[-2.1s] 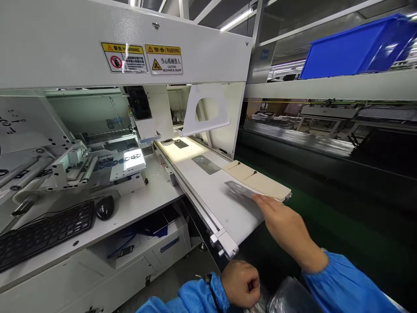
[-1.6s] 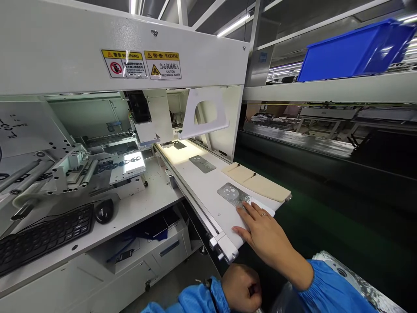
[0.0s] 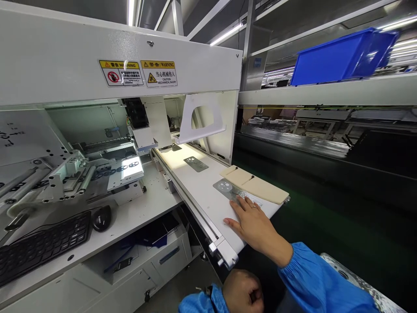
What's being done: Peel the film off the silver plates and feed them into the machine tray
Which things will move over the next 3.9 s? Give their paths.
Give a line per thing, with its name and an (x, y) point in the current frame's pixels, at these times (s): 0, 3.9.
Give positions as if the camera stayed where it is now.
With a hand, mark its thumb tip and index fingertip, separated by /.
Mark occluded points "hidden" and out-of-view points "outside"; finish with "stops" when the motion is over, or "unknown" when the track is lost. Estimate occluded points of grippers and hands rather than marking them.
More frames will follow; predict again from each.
silver plate with camera cutouts: (235, 193) (214, 178)
right hand: (226, 218)/(231, 201) outside

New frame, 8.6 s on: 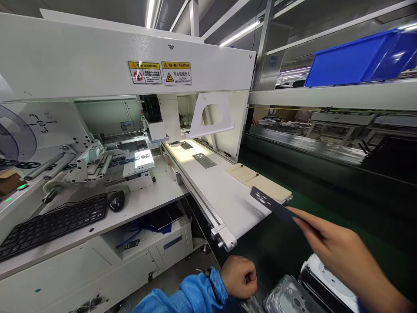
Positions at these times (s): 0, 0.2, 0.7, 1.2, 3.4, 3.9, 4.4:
silver plate with camera cutouts: (275, 207) (239, 186) (236, 188) (234, 185) (234, 180) stops
bunch of film-covered gray plates: (292, 299) (292, 299) (292, 299) (292, 299) (292, 299) (292, 299) outside
right hand: (298, 224)/(286, 211) (258, 201)/(242, 190) (226, 211)/(232, 197) (224, 205)/(231, 192) unknown

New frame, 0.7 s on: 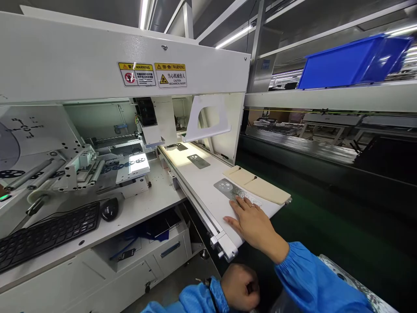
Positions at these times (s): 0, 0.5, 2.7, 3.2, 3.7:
silver plate with camera cutouts: (235, 193) (233, 189) (233, 185) stops

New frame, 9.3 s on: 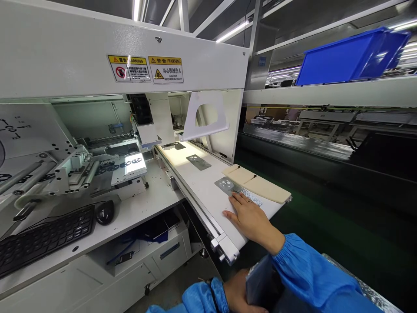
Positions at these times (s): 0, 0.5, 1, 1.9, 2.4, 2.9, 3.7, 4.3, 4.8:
silver plate with camera cutouts: (235, 191) (236, 202) stops
bunch of film-covered gray plates: (259, 282) (264, 285) (273, 295) (275, 282) (274, 271) (272, 269) (269, 265) (276, 277) (270, 266)
right hand: (225, 211)/(229, 197) (262, 270)/(253, 256) (295, 274)/(281, 278) (297, 264)/(280, 263) (300, 260)/(291, 262) (294, 259)/(278, 254) (298, 263)/(296, 261) (304, 264)/(304, 273) (296, 264)/(296, 261)

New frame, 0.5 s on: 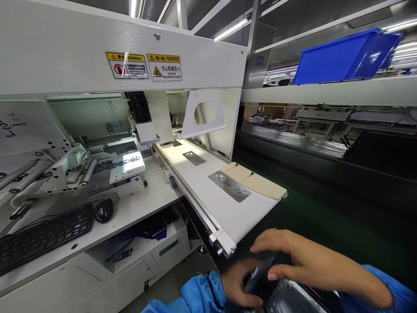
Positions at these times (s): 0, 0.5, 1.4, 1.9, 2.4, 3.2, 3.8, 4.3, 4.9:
bunch of film-covered gray plates: (259, 276) (268, 285) (270, 273) (270, 263) (267, 261) (265, 258) (271, 268) (265, 258) (264, 261)
right hand: (258, 261)/(249, 249) (289, 265)/(275, 269) (291, 255)/(274, 255) (294, 251)/(285, 254) (288, 250)/(274, 247) (292, 255)/(290, 254) (297, 255)/(297, 263) (290, 256)/(290, 253) (286, 261)/(273, 259)

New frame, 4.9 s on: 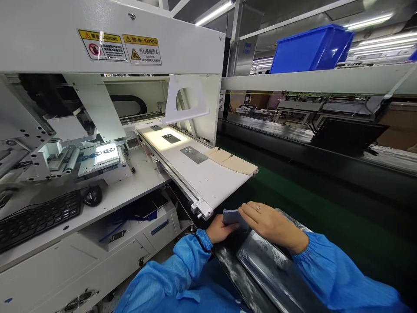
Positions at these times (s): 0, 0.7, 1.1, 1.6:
bunch of film-covered gray plates: (235, 218) (243, 216) (245, 213) (249, 212)
left hand: (242, 225)/(242, 221) (247, 232)/(242, 213) (249, 228)/(245, 214) (248, 221)/(247, 218)
right hand: (247, 212)/(240, 213) (257, 201)/(250, 204) (261, 201)/(256, 205) (265, 199)/(259, 201)

